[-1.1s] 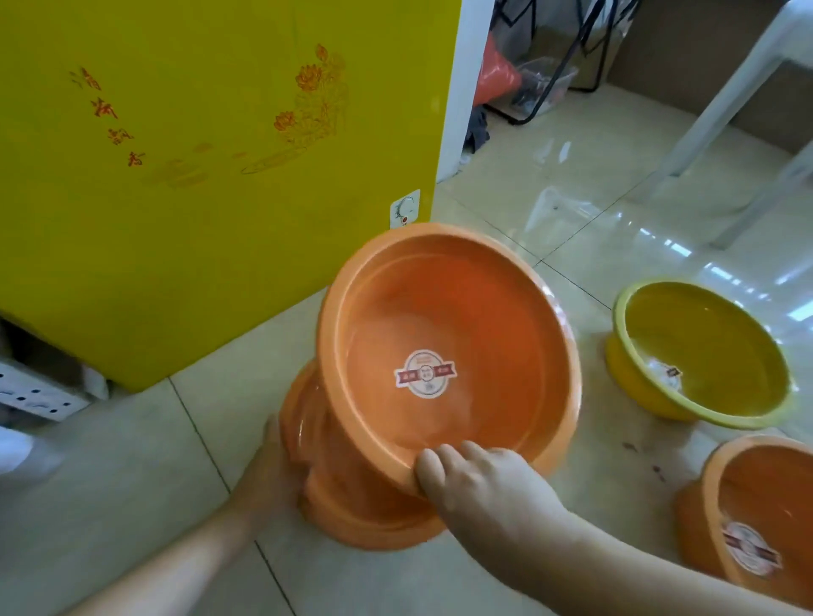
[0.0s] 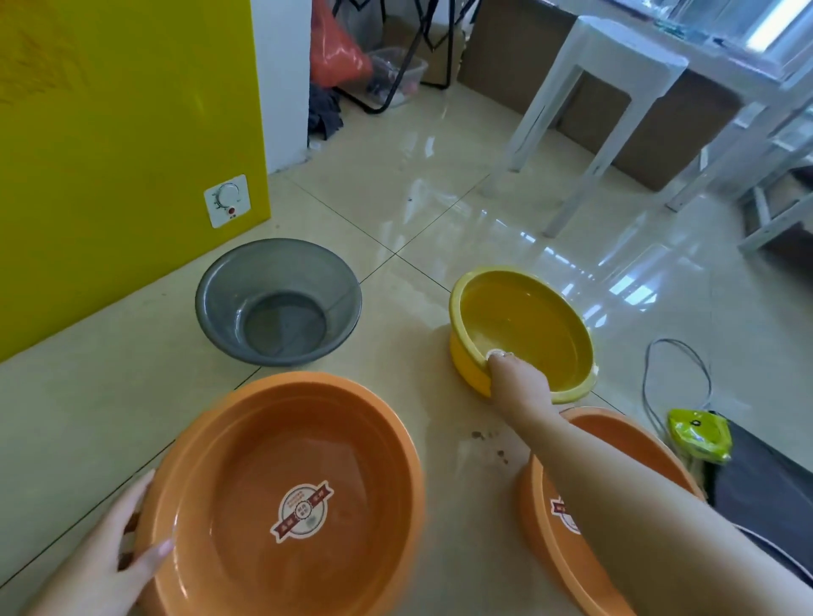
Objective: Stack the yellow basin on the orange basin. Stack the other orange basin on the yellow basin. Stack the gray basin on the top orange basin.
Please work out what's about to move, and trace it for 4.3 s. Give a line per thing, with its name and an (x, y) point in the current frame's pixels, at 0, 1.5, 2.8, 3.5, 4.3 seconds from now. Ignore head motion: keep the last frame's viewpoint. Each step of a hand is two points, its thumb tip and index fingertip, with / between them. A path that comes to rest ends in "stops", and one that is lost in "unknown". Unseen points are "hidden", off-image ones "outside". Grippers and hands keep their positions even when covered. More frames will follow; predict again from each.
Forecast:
yellow basin: (523, 337) (447, 471) hidden hidden hidden
orange basin with sticker: (597, 508) (651, 499) (448, 455) (441, 463) (412, 239)
translucent gray basin: (278, 302) (278, 302) (309, 239) (435, 461) (403, 254)
left hand: (176, 552)/(169, 463) (341, 478)/(331, 451) (236, 294)/(244, 289) (368, 442)/(345, 402) (319, 213)/(309, 229)
right hand: (513, 379)/(499, 378) (594, 553)/(588, 511) (469, 509)/(457, 508) (541, 439)/(512, 442) (494, 224)/(467, 243)

